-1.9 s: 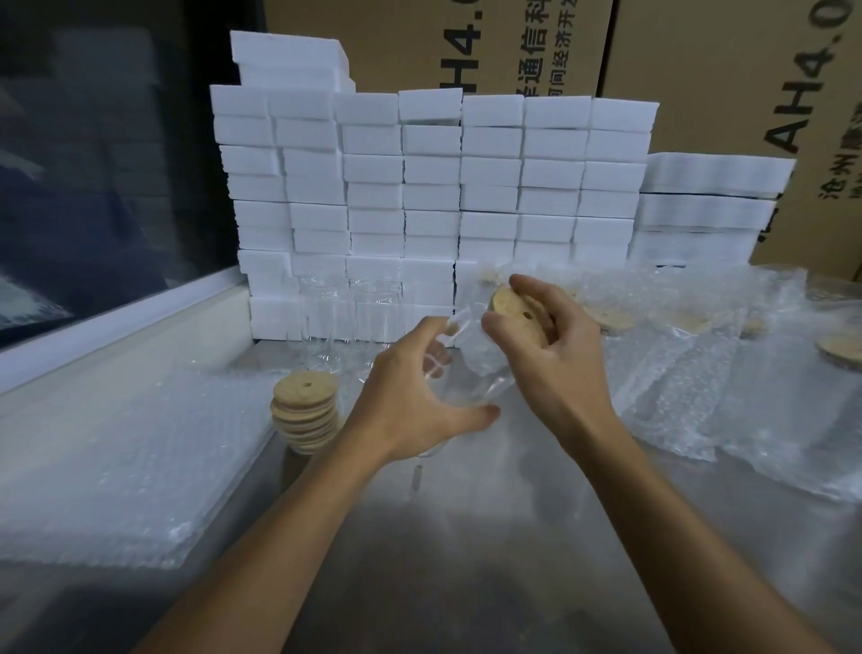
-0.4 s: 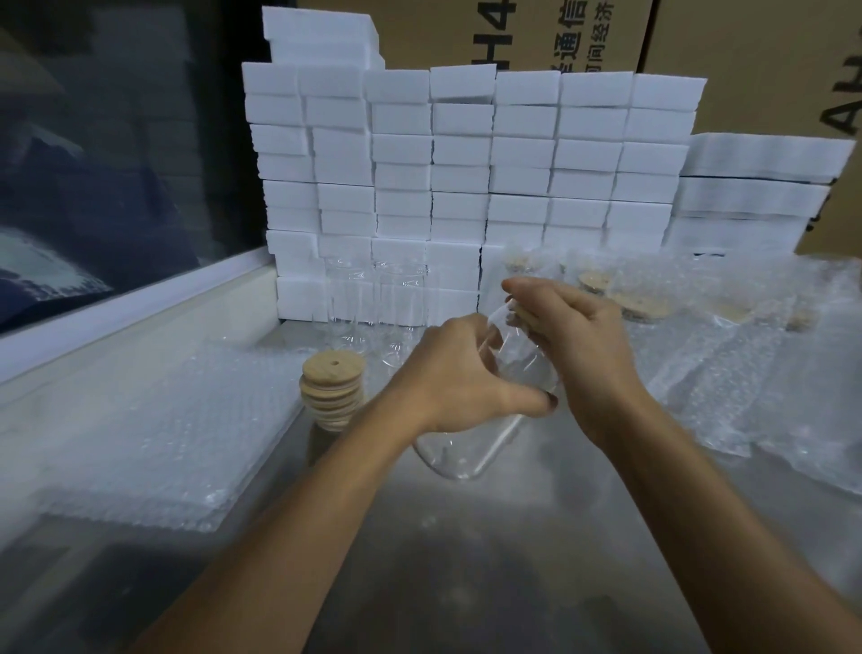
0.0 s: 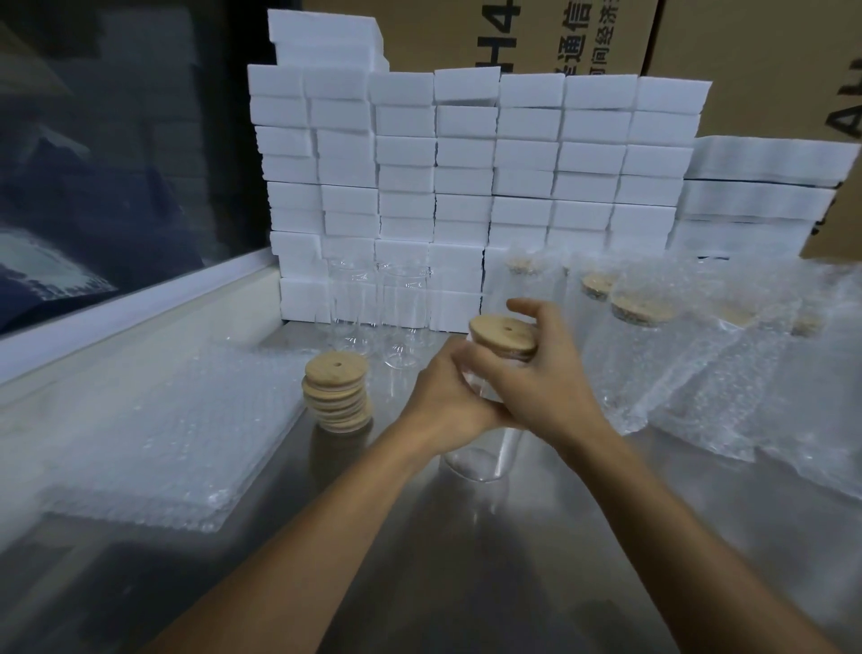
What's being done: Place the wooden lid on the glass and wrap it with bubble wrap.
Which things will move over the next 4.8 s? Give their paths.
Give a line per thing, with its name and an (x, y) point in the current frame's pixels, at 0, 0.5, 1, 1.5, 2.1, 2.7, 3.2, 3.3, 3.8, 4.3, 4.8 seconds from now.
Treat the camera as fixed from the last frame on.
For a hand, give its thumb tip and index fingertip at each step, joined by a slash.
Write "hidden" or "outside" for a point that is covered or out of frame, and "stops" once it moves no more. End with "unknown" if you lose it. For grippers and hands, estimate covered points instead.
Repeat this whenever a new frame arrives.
clear drinking glass: (490, 415) (493, 407) (494, 406) (512, 378) (539, 371) (539, 371) (539, 371) (539, 371) (538, 279) (495, 283) (520, 291)
round wooden lid: (504, 333) (506, 333) (507, 332) (522, 317) (546, 313) (546, 313) (546, 313) (546, 313) (619, 255) (575, 251) (599, 230)
bubble wrap bag: (182, 429) (182, 429) (171, 430) (336, 267) (459, 361) (437, 355) (437, 346) (440, 347) (438, 338) (417, 320) (471, 361)
left hand: (537, 413)/(508, 355) (329, 290)/(333, 280) (287, 388)/(267, 388) (338, 283)/(343, 268) (463, 427)/(470, 399) (461, 365)/(459, 383) (437, 351)/(428, 352) (437, 352)/(424, 347) (441, 362)/(442, 327) (462, 376)/(490, 313) (468, 377)/(458, 313)
right hand: (461, 346)/(505, 299) (455, 355)/(498, 324) (453, 363)/(495, 326) (465, 421)/(521, 383) (513, 374)/(496, 407) (504, 384)/(499, 418) (507, 385)/(581, 353) (502, 393)/(563, 358) (547, 262)/(498, 292) (515, 266)/(453, 310) (492, 299)/(504, 287)

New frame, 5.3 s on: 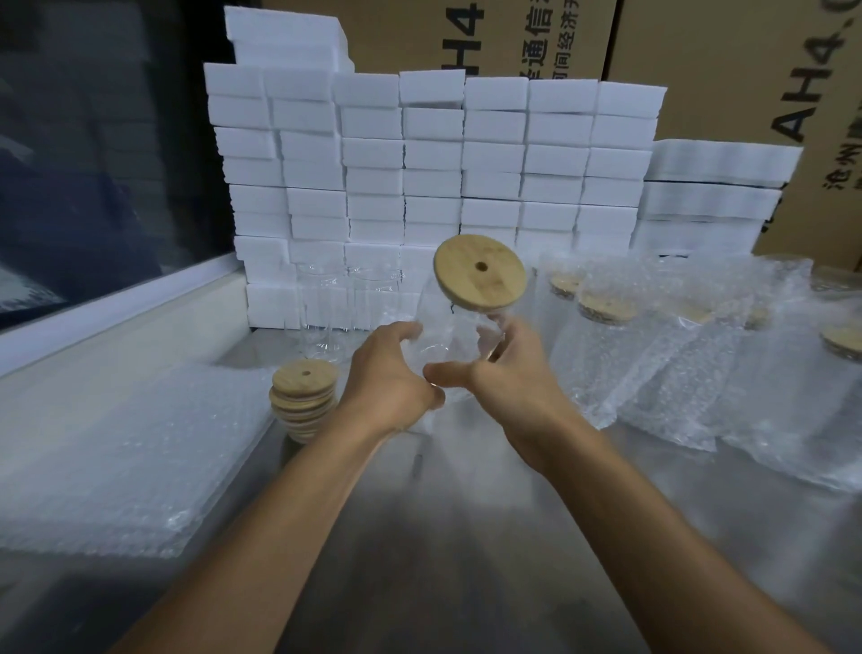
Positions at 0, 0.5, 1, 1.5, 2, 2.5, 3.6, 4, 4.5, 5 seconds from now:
clear drinking glass: (461, 330) (456, 368) (442, 380) (427, 392) (426, 402) (462, 410) (432, 404) (424, 402) (438, 390) (496, 333)
round wooden lid: (480, 271) (469, 318) (451, 329) (449, 356) (444, 371) (453, 349) (428, 326) (420, 322) (448, 325) (505, 288)
bubble wrap bag: (438, 378) (442, 385) (439, 380) (430, 378) (429, 384) (463, 393) (446, 400) (442, 391) (458, 370) (504, 317)
left hand: (439, 395)/(422, 323) (450, 391)/(430, 324) (460, 350)/(429, 275) (419, 322)/(423, 262) (407, 322)/(431, 277) (487, 313)/(462, 289) (476, 317)/(419, 282) (475, 363)/(427, 311) (484, 350)/(410, 296) (451, 400)/(424, 385)
right hand: (426, 377)/(450, 318) (443, 318)/(453, 315) (453, 322)/(477, 284) (478, 281)/(504, 243) (460, 321)/(464, 348) (510, 298)/(502, 319) (445, 330)/(435, 331) (439, 353)/(447, 318) (409, 430)/(417, 381) (457, 355)/(510, 353)

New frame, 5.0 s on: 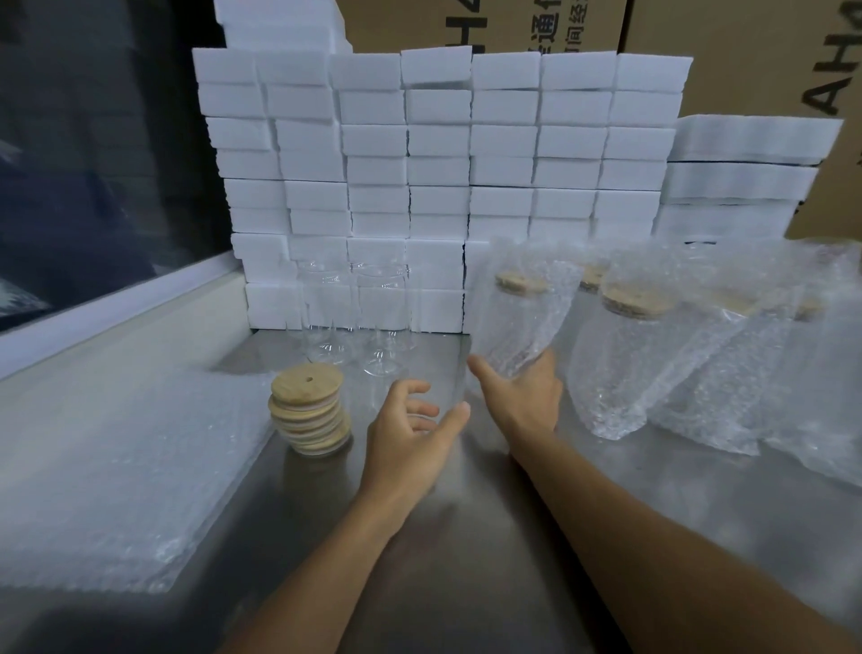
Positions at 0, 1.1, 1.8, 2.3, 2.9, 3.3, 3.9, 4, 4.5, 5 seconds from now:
clear drinking glass: (512, 330) (526, 315) stops
clear drinking glass: (382, 317) (382, 317) (382, 317) (438, 352) (452, 385) (444, 420) (444, 420) (444, 420) (458, 393) (479, 391)
round wooden lid: (306, 383) (306, 383) (306, 383) (306, 383) (306, 383) (326, 367) (467, 307) (489, 292) (530, 311) (532, 313)
left hand: (466, 405)/(436, 389) (442, 400)/(438, 401) (437, 398)/(435, 408) (454, 403)/(452, 413) (342, 379)/(330, 360) (344, 375)/(315, 346) (509, 332)/(460, 250) (517, 343)/(446, 239) (497, 409)/(440, 340) (522, 419)/(492, 324)
right hand: (471, 355)/(527, 352) (460, 348)/(472, 354) (365, 350)/(406, 326) (437, 405)/(463, 364) (431, 427)/(474, 378) (508, 357)/(501, 375) (468, 291)/(475, 261) (505, 273)/(506, 243) (495, 281)/(520, 269) (533, 273)/(504, 296)

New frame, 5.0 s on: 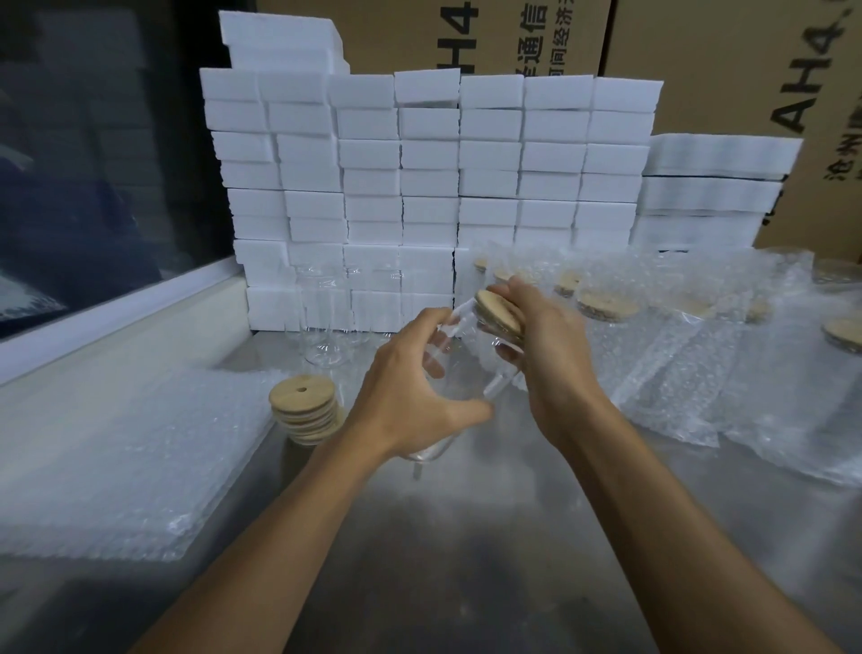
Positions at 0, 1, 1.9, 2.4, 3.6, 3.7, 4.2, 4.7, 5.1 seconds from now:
clear drinking glass: (455, 382) (443, 412) (450, 409) (454, 404) stops
round wooden lid: (500, 314) (476, 331) (463, 334) (466, 332) hidden hidden hidden (459, 313) (459, 313)
bubble wrap bag: (141, 458) (141, 458) (141, 458) (130, 467) (396, 301) (367, 230) (361, 392) (367, 380) (373, 366)
left hand: (495, 408)/(470, 324) (493, 408)/(476, 352) (345, 314)/(323, 310) (220, 407)/(203, 415) (416, 244)/(413, 262) (393, 215)/(378, 225) (386, 328)/(399, 338) (385, 334)/(403, 328) (417, 343)/(423, 337)
right hand: (507, 280)/(481, 299) (450, 303)/(444, 310) (418, 346)/(458, 302) (417, 355)/(457, 323) (421, 298)/(408, 300) (426, 297)/(414, 297) (430, 318)/(431, 314) (440, 346)/(437, 344) (416, 312)/(417, 337)

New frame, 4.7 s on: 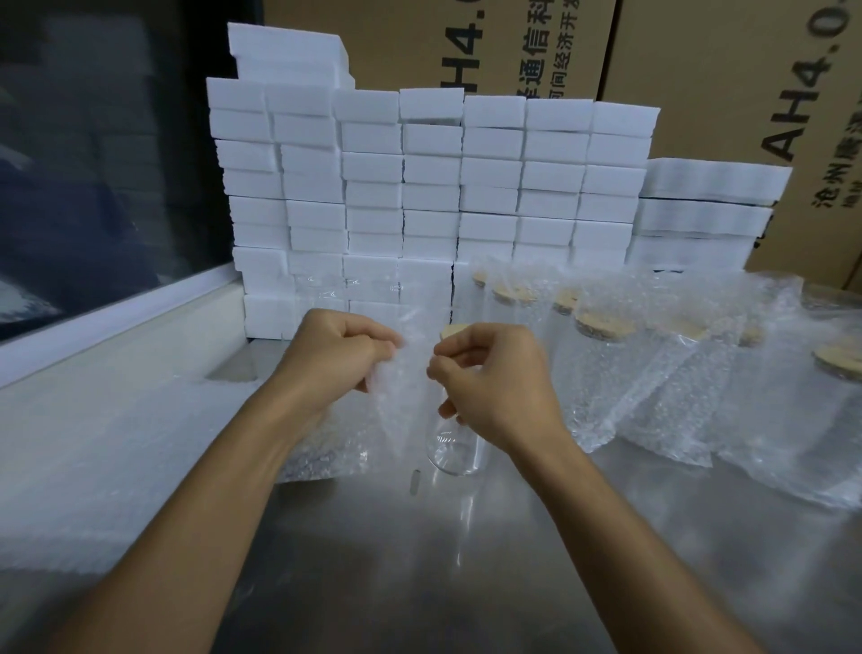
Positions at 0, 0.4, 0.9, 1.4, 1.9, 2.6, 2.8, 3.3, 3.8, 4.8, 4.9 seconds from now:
clear drinking glass: (458, 423) (458, 423) (458, 423) (464, 402) (470, 293) (483, 298) (466, 313) (449, 349) (441, 381) (415, 411) (418, 411)
round wooden lid: (457, 332) (457, 332) (457, 332) (472, 338) (547, 252) (546, 230) (509, 244) (468, 282) (459, 324) (432, 371) (429, 363)
bubble wrap bag: (370, 398) (378, 385) (382, 350) (376, 377) (381, 376) (418, 385) (419, 386) (409, 415) (410, 421) (412, 398) (417, 391)
left hand: (386, 349)/(405, 343) (418, 359)/(424, 353) (312, 321)/(365, 321) (343, 334)/(377, 302) (377, 364)/(383, 313) (419, 381)/(418, 314) (418, 385)/(413, 310) (424, 403)/(417, 329) (429, 395)/(418, 330) (431, 336)/(428, 271) (410, 331)/(412, 274)
right hand: (440, 362)/(438, 361) (418, 329)/(419, 353) (453, 337)/(456, 363) (422, 425)/(471, 382) (484, 247)/(440, 292) (433, 308)/(474, 278) (419, 351)/(461, 286) (451, 284)/(418, 288) (443, 321)/(431, 331) (439, 328)/(467, 311) (434, 310)/(477, 285)

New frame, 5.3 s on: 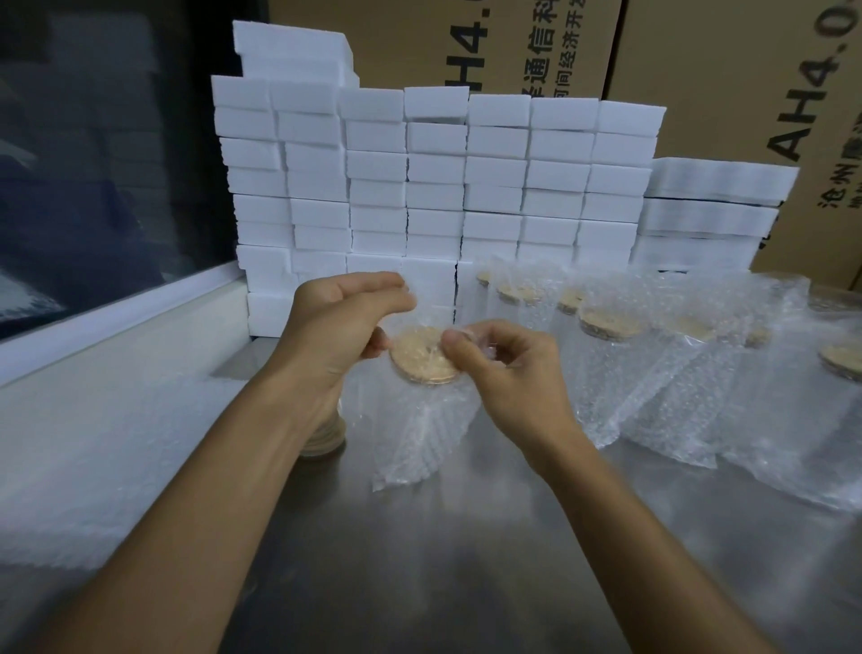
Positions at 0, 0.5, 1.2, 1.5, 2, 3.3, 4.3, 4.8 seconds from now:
clear drinking glass: (420, 411) (421, 412) (408, 403) (442, 391) (507, 370) stops
round wooden lid: (426, 353) (420, 343) (401, 332) (444, 335) (517, 312) (525, 312) stops
bubble wrap bag: (416, 391) (421, 392) (418, 379) (449, 371) (514, 360) (527, 355) stops
clear drinking glass: (376, 310) (376, 310) (376, 310) (376, 310) (376, 310) (386, 318) (414, 366) (418, 384)
round wooden lid: (295, 403) (295, 403) (295, 403) (295, 403) (295, 403) (295, 403) (311, 395) (325, 366)
left hand: (412, 298)/(406, 281) (391, 310)/(389, 311) (452, 377)/(406, 336) (481, 369)/(411, 332) (395, 358)/(382, 350) (340, 404)/(328, 378) (351, 400)/(334, 370) (363, 362)/(342, 327)
right hand: (447, 334)/(447, 346) (447, 319)/(455, 324) (384, 446)/(424, 380) (405, 439)/(456, 385) (475, 395)/(529, 384) (373, 346)/(419, 332) (383, 399)/(436, 368) (409, 423)/(454, 392)

